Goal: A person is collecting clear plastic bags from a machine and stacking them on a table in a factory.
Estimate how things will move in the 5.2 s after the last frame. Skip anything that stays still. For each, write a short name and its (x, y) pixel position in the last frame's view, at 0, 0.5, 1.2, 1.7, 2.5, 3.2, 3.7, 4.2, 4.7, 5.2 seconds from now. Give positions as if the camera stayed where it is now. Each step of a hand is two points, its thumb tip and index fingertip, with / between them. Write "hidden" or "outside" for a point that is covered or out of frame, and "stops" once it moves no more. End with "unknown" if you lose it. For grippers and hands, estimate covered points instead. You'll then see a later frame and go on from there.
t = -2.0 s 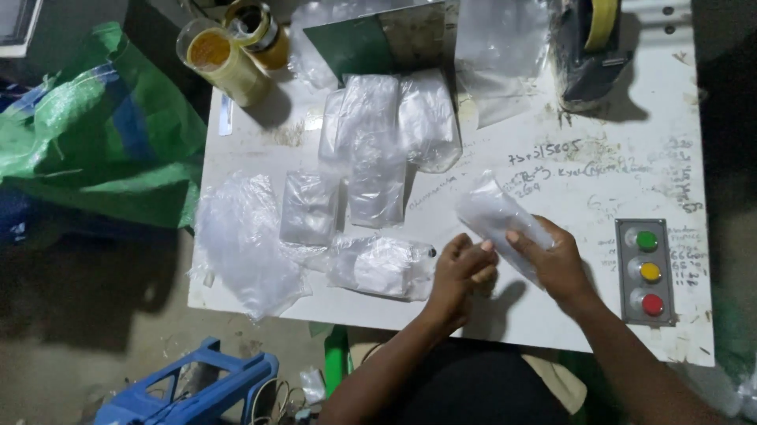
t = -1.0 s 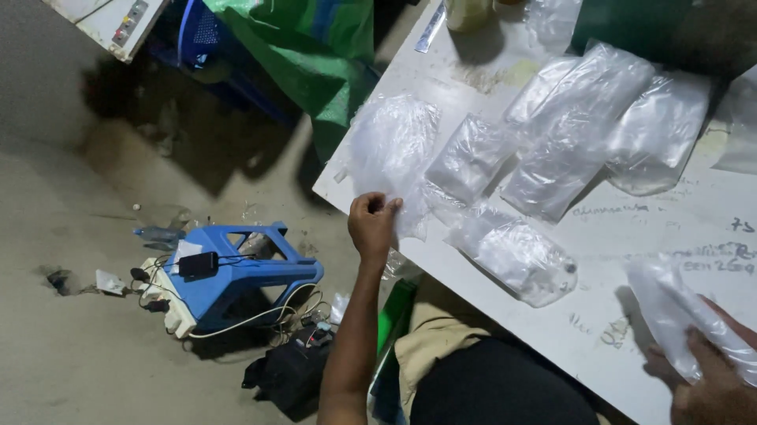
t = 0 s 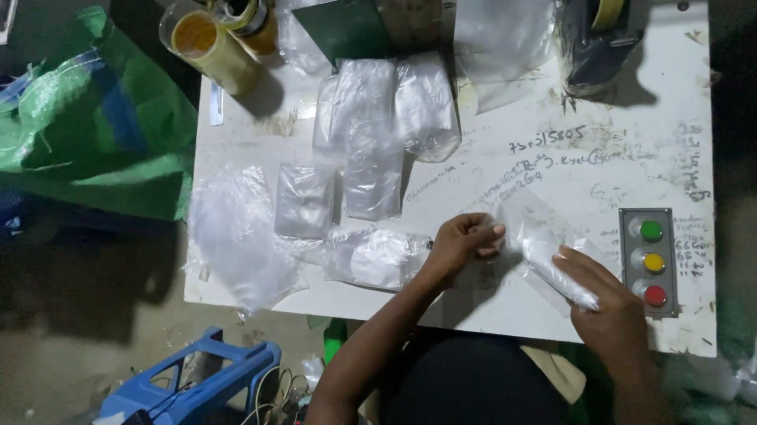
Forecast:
folded bundle of clear plastic bags: (556, 268) (619, 262) (534, 250) (526, 221) (486, 238) (507, 246) (498, 209) (503, 266) (503, 304) (491, 299)
clear plastic wrapper bag: (520, 230) (522, 235) (531, 234) (524, 217) (488, 238) (516, 248) (505, 210) (503, 263) (503, 301) (491, 297)
left hand: (501, 225)/(497, 222) (475, 209)/(477, 206) (497, 240)/(507, 207) (539, 237)/(539, 234) (495, 228)/(502, 199) (496, 249)/(497, 208) (529, 250)/(530, 242) (469, 234)/(475, 215) (502, 267)/(499, 252) (488, 275)/(480, 276)
right hand: (581, 302)/(560, 255) (613, 272)/(626, 247) (541, 276)/(538, 238) (543, 245)/(543, 231) (520, 230)/(503, 233) (453, 236)/(479, 187) (607, 201)/(615, 175) (553, 252)/(554, 243) (521, 269)/(511, 252) (524, 260)/(518, 258)

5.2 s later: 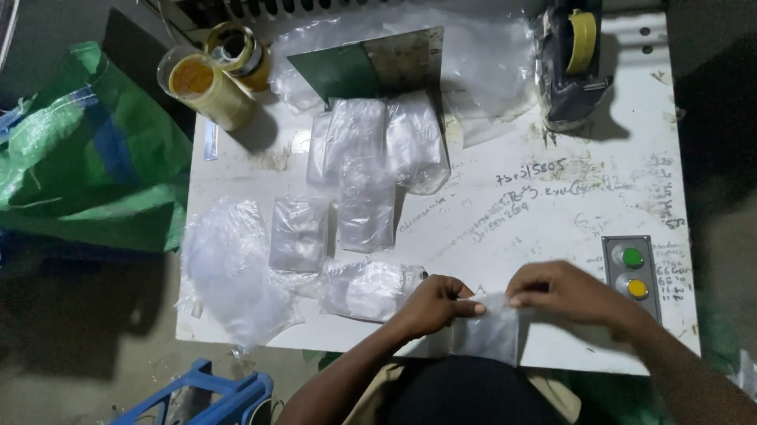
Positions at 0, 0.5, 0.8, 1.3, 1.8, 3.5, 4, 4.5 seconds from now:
folded bundle of clear plastic bags: (486, 331) (459, 249) (466, 240) (508, 258) outside hidden hidden hidden
clear plastic wrapper bag: (486, 328) (461, 246) (468, 239) (510, 257) outside hidden hidden hidden
left hand: (482, 307)/(474, 308) (449, 267)/(446, 252) (473, 262)/(473, 251) (511, 276)/(505, 274) (538, 337)/(538, 315) (423, 323)/(417, 285) unknown
right hand: (515, 291)/(510, 288) (598, 61)/(601, 61) (583, 138)/(582, 137) (519, 261)/(515, 245) outside (477, 283)/(477, 272) (479, 273)/(480, 261) (480, 272)/(480, 265)

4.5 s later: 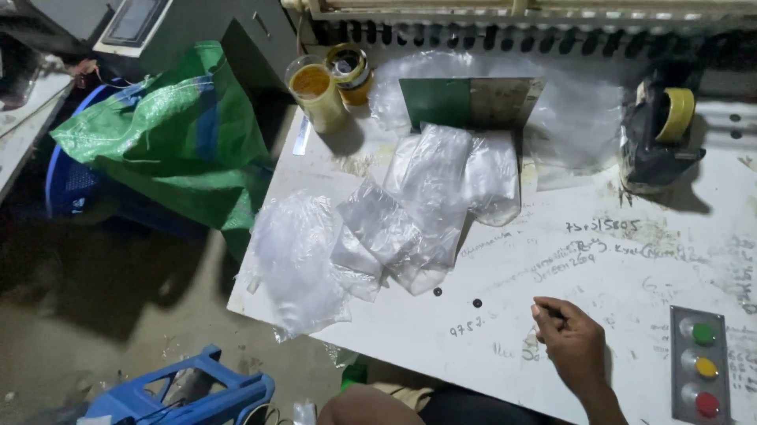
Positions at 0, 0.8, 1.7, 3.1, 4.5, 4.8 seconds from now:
bundle of clear plastic bags: (402, 73) (402, 73) (380, 109) (495, 319) (487, 299) (478, 319)
bundle of clear plastic bags: (576, 118) (564, 102) (561, 181) (579, 218) stops
right hand: (534, 307)/(533, 300) (595, 97)/(603, 115) (569, 255)/(561, 210) (507, 308)/(509, 298) (487, 335)/(488, 304) (492, 336)/(496, 325)

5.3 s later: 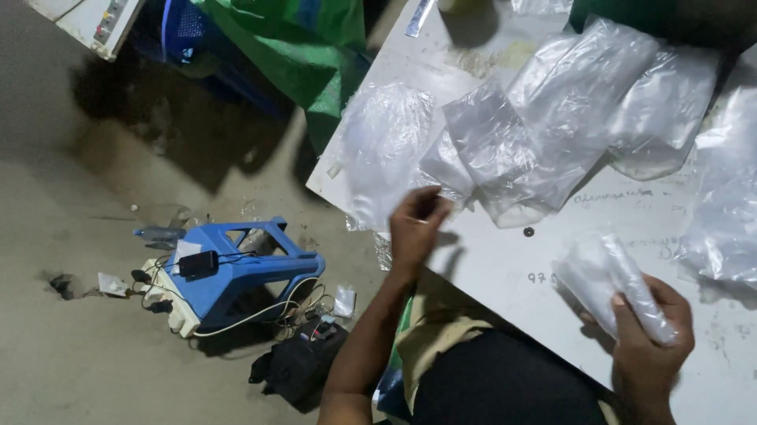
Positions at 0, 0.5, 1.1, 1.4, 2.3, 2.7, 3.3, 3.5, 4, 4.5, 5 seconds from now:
bundle of clear plastic bags: (615, 289) (632, 314) (640, 308) (677, 319) (635, 304) (626, 262) (575, 244) (525, 248) (520, 242) stops
bundle of clear plastic bags: (724, 195) (724, 195) (724, 195) (724, 195) (724, 195) (724, 195) (724, 195) (724, 195) outside (683, 273) (720, 284)
clear plastic wrapper bag: hidden (450, 183) (625, 275) (615, 276) (631, 287) (630, 252) (578, 246) (533, 253) (528, 247) stops
left hand: (454, 213)/(445, 194) (441, 206)/(443, 206) (572, 272)/(569, 259) (577, 262)/(573, 266) (592, 282)/(633, 269) (646, 293)/(651, 286) (617, 321)/(633, 301) (561, 275)/(575, 240) (590, 253)/(592, 228) (699, 263)/(678, 259) (701, 280)/(709, 270)
right hand: (613, 298)/(637, 279) (646, 323)/(660, 308) (645, 351)/(652, 311) (681, 351)/(695, 313) (638, 314)/(639, 281) (647, 288)/(653, 278) (624, 277)/(588, 279) (611, 275)/(589, 264) outside outside/(712, 266) (709, 312)/(725, 274)

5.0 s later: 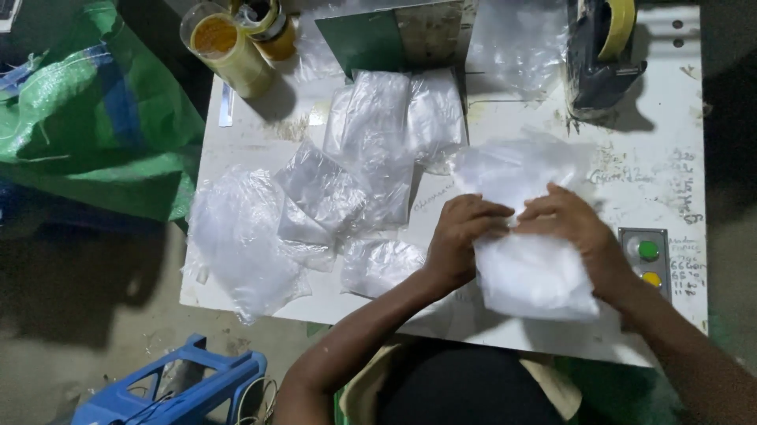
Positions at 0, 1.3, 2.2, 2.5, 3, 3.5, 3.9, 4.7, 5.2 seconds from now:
bundle of clear plastic bags: (530, 230) (509, 242) (495, 267) (660, 239) (557, 264) (570, 264) (515, 267) (545, 235) (534, 214)
clear plastic wrapper bag: hidden hidden (275, 236) (492, 248) (548, 245) (538, 243) (505, 239) (527, 218) (534, 216)
left hand: (509, 238)/(509, 228) (495, 239)/(489, 241) (284, 264)/(286, 262) (484, 235)/(490, 246) (503, 234)/(498, 238) (500, 239)/(493, 240) (498, 251)/(484, 250) (544, 244)/(543, 236) (543, 277)/(547, 265)
right hand: (530, 256)/(521, 225) (500, 255)/(507, 216) (494, 267)/(502, 247) (654, 250)/(664, 248) (574, 291)/(567, 250) (576, 273)/(575, 254) (534, 284)/(532, 258) (545, 253)/(557, 237) (580, 255)/(558, 228)

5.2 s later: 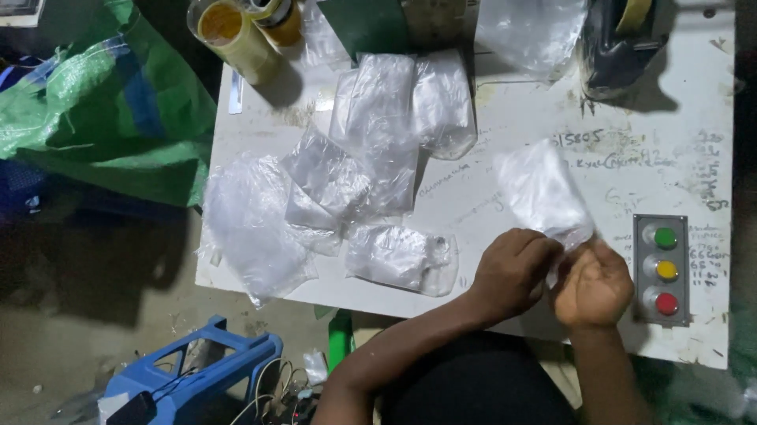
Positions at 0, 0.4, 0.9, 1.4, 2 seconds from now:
bundle of clear plastic bags: (394, 257) (394, 257) (390, 259) (386, 260) (478, 279)
bundle of clear plastic bags: (545, 198) (443, 244) (398, 257) (386, 250) (477, 269)
clear plastic wrapper bag: (401, 260) (401, 260) (395, 261) (389, 262) (480, 283)
clear plastic wrapper bag: (545, 201) (446, 245) (409, 261) (391, 254) (480, 275)
left hand: (552, 263)/(556, 251) (492, 301)/(494, 282) (425, 254)/(413, 216) (368, 257)/(359, 227) (326, 186)/(310, 188)
right hand: (592, 241)/(571, 213) (485, 248)/(476, 249) (462, 243)/(451, 237) (406, 264)/(406, 221) (479, 267)/(483, 245)

